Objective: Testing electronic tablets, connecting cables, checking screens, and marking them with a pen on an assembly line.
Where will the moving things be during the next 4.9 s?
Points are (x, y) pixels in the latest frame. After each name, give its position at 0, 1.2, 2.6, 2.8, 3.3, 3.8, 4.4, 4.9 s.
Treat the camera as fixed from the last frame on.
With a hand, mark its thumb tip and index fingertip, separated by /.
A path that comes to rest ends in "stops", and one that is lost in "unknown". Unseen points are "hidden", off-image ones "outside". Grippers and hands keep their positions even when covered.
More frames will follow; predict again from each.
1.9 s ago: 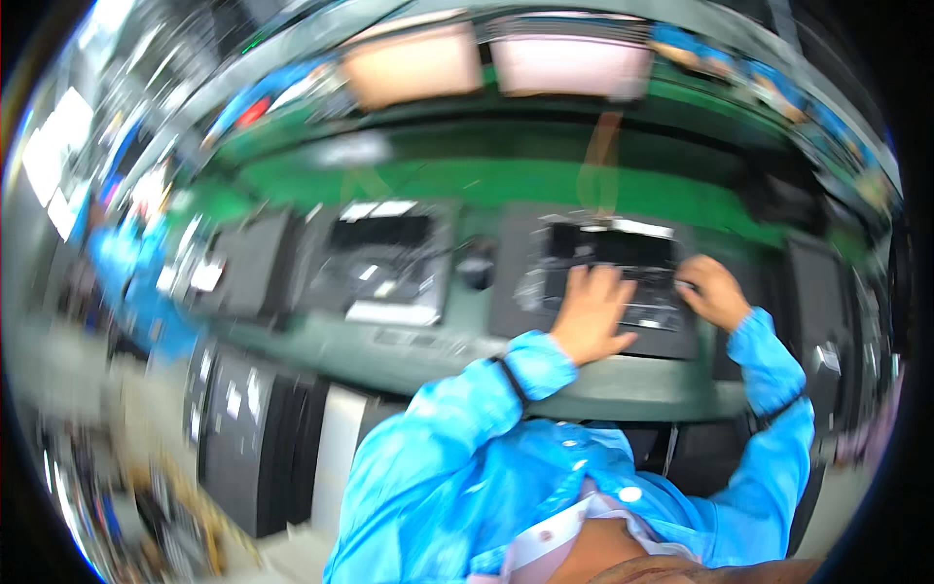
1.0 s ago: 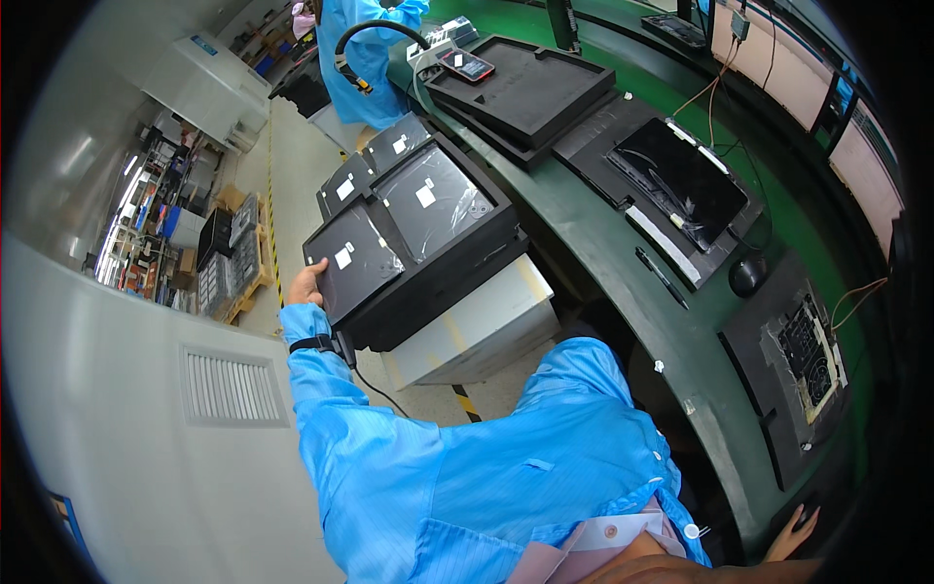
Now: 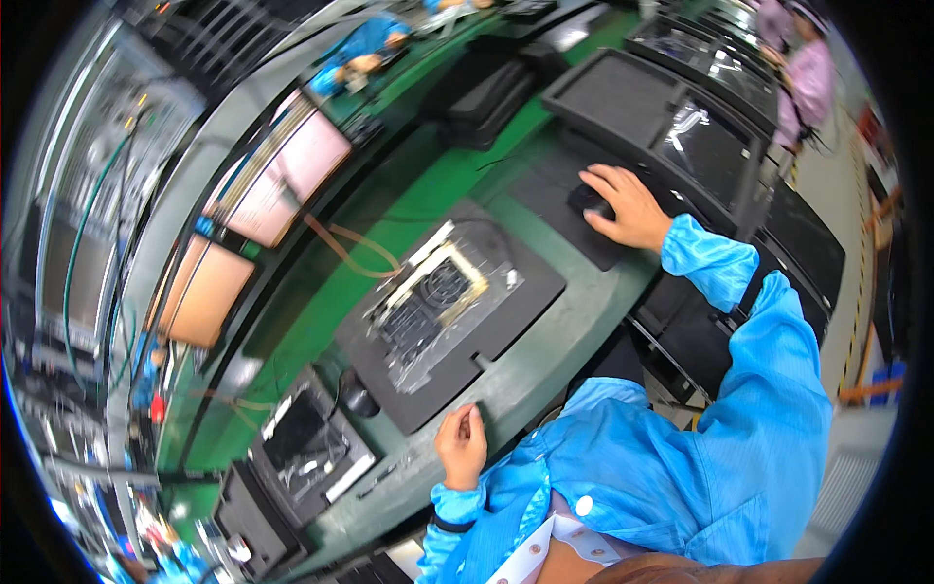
film-wrapped tablet: (708, 150) (538, 347) (434, 426) (451, 309) (449, 305) (431, 302) stops
black pen: (382, 477) (382, 477) (382, 477) (382, 477) (382, 477) (382, 477) (331, 545) outside
black cable with connector: (504, 241) (504, 241) (445, 290) (501, 210) (516, 214) hidden hidden hidden
left hand: (476, 408)/(475, 406) (561, 423)/(505, 369) (418, 434)/(407, 419) (446, 390)/(370, 357) (460, 366)/(405, 342) (446, 407)/(413, 394) outside outside
right hand: (596, 208)/(588, 176) (436, 190)/(477, 235) (442, 369)/(436, 360) (496, 239)/(495, 248) (507, 270)/(528, 251) (440, 352)/(429, 340) (345, 569)/(339, 565) outside

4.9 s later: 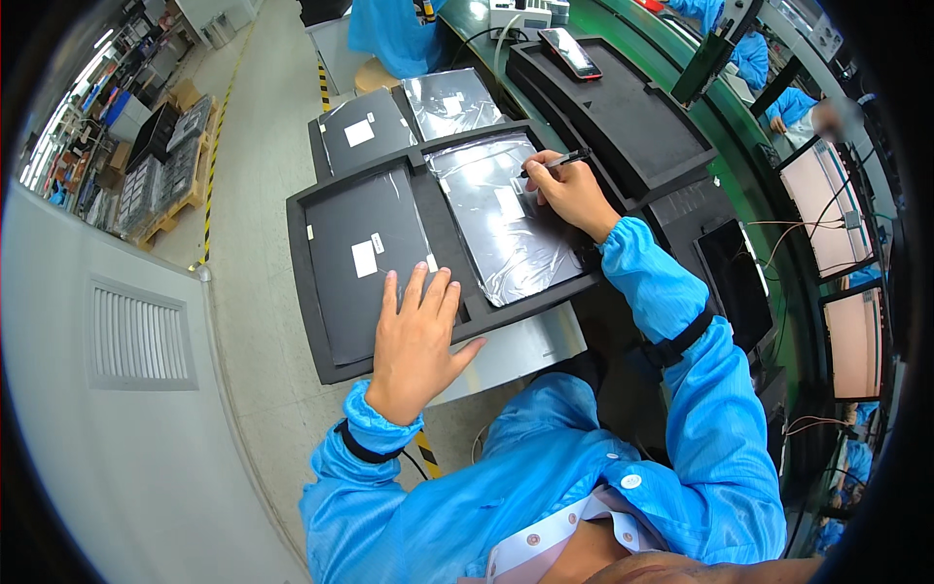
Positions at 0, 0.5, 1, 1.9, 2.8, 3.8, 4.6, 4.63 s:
black pen: (555, 162) (467, 179) (414, 197) (550, 165) (733, 434) hidden (719, 401) (719, 401)
black foam tray: outside outside outside outside outside (779, 401) (521, 259) (520, 266)
left hand: (471, 339)/(456, 287) (478, 334)/(442, 278) (479, 336)/(442, 276) (474, 337)/(438, 277) (688, 456)/(722, 443) (682, 492)/(732, 417) (296, 335)/(283, 325) (296, 335)/(286, 325)
right hand: (530, 166)/(530, 175) (434, 193)/(432, 198) (386, 217)/(390, 221) (526, 170)/(527, 173) (714, 446)/(717, 460) (710, 546)/(725, 544) (564, 305)/(551, 283) (565, 305)/(550, 282)

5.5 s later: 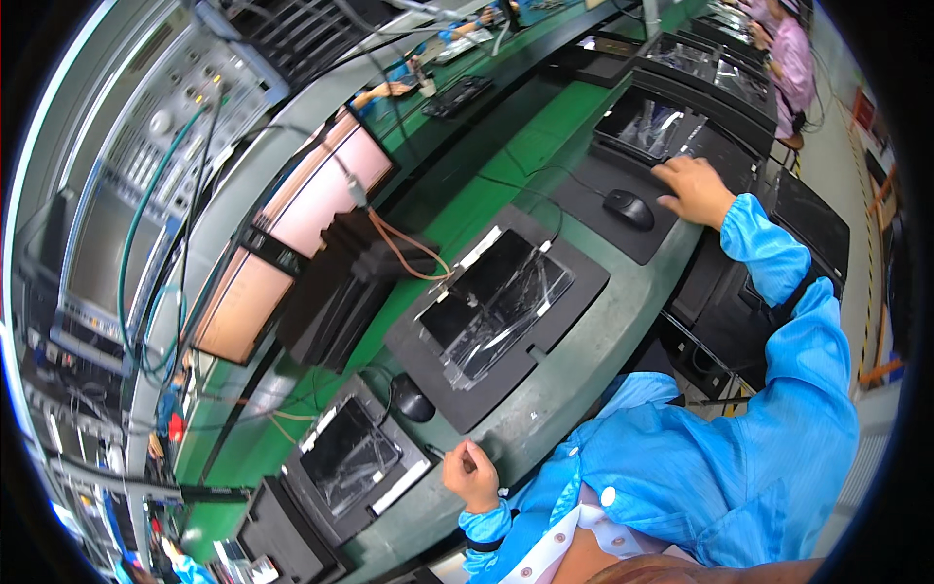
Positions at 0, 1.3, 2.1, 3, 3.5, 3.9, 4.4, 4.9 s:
film-wrapped tablet: (349, 457) (349, 457) (349, 457) (347, 456) (298, 561) outside stops
black foam tray: (679, 139) (676, 144) (678, 144) (673, 157) (669, 168) stops
black cable with connector: (387, 413) (387, 413) (387, 413) (361, 397) (346, 386) (356, 396) stops
left hand: (469, 444)/(469, 443) (425, 457)/(433, 455) (441, 447)/(444, 444) (400, 470)/(356, 455) outside outside outside outside
right hand: (664, 211)/(657, 174) (702, 194)/(709, 162) (712, 179)/(712, 154) (384, 421)/(376, 412) (347, 378)/(340, 363) (402, 414)/(386, 388) (405, 413)/(391, 387) (407, 414)/(394, 389)

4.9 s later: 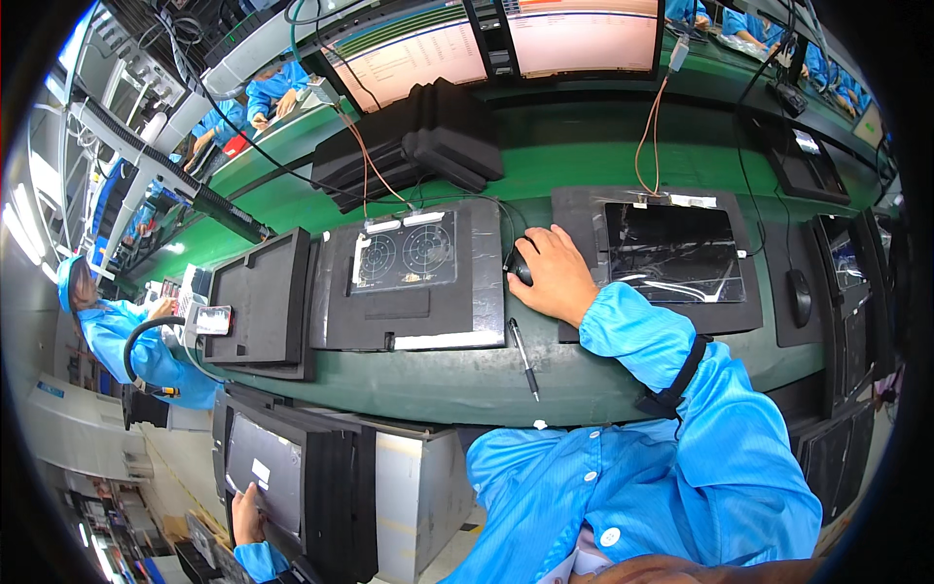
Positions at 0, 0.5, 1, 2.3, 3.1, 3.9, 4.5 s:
film-wrapped tablet: (814, 153) (814, 153) (808, 153) (801, 261) (391, 403) (397, 357) (397, 351)
black cable with connector: (511, 219) (511, 219) (511, 219) (511, 219) (511, 219) (511, 219) (481, 313)
left hand: (251, 485)/(256, 483) (352, 468)/(367, 452) (485, 390)/(472, 379) (652, 448)/(646, 334) (399, 428)/(394, 400) (385, 396)/(386, 378) (387, 389)/(395, 369)
right hand: (514, 277)/(522, 244) (720, 197)/(732, 177) (795, 161)/(807, 161) (854, 302)/(857, 280) (513, 273)/(507, 249) (515, 272)/(512, 252) (481, 327)/(470, 308)

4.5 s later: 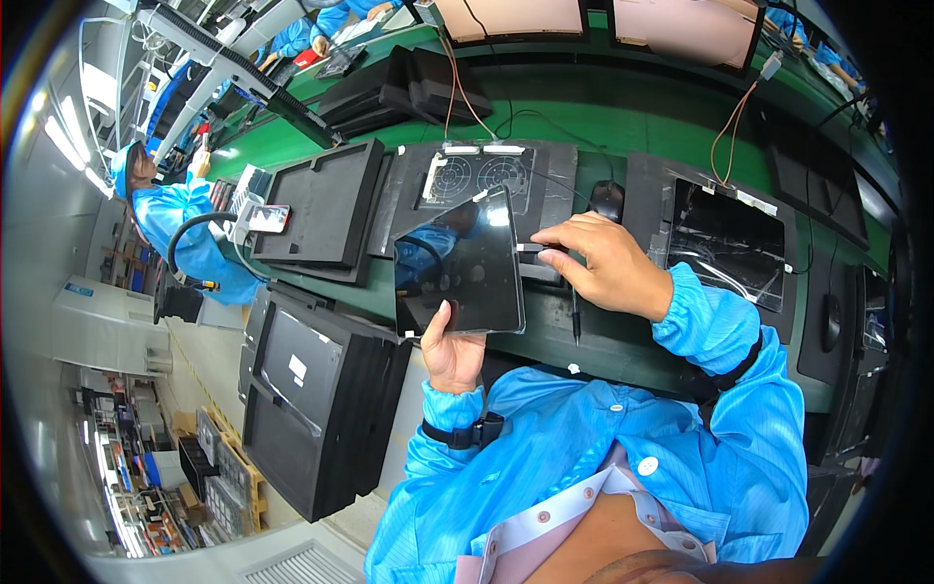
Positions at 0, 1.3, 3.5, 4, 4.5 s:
film-wrapped tablet: (460, 267) (485, 194) stops
black foam tray: (814, 175) (814, 175) (543, 378) (302, 215) (327, 200)
black cable with connector: (552, 245) (571, 199) stops
left hand: (441, 303)/(453, 285) (463, 243)/(434, 232) (533, 457)/(544, 389) (447, 399)/(446, 374) (595, 396)/(602, 372)
right hand: (548, 259)/(541, 239) (548, 258)/(562, 197) (812, 499)/(834, 439) (356, 300)/(339, 277) (840, 314)/(845, 313)

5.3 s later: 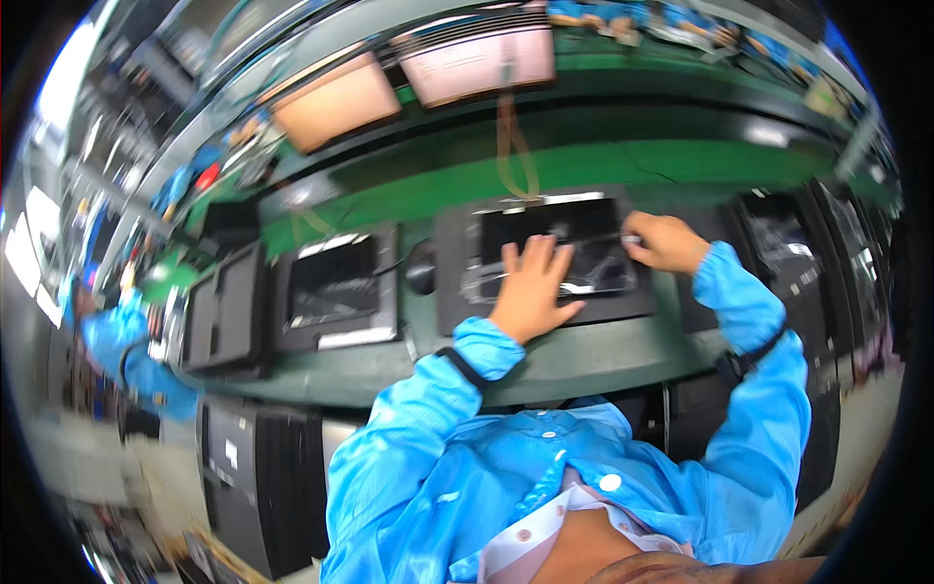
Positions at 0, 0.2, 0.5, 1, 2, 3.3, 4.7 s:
film-wrapped tablet: (555, 248) (522, 269) (204, 454) (242, 526) hidden hidden (234, 505)
film-wrapped tablet: (778, 234) (778, 234) (778, 234) (778, 234) (778, 234) (685, 283) (453, 400)
black computer mouse: hidden hidden hidden hidden (708, 270) hidden (658, 279)
black cable with connector: (630, 219) hidden hidden hidden (632, 271) hidden (571, 279)
left hand: (575, 303)/(567, 248) (540, 288)/(548, 263) (200, 476)/(186, 465) (237, 561)/(225, 534) (528, 365)/(531, 356) (495, 279)/(602, 306) (418, 420)/(422, 410)
right hand: (633, 247)/(632, 236) (655, 217)/(653, 181) (720, 246)/(725, 220) (705, 269)/(708, 240) (704, 285)/(707, 256) (759, 335)/(740, 319) (506, 376)/(502, 367)

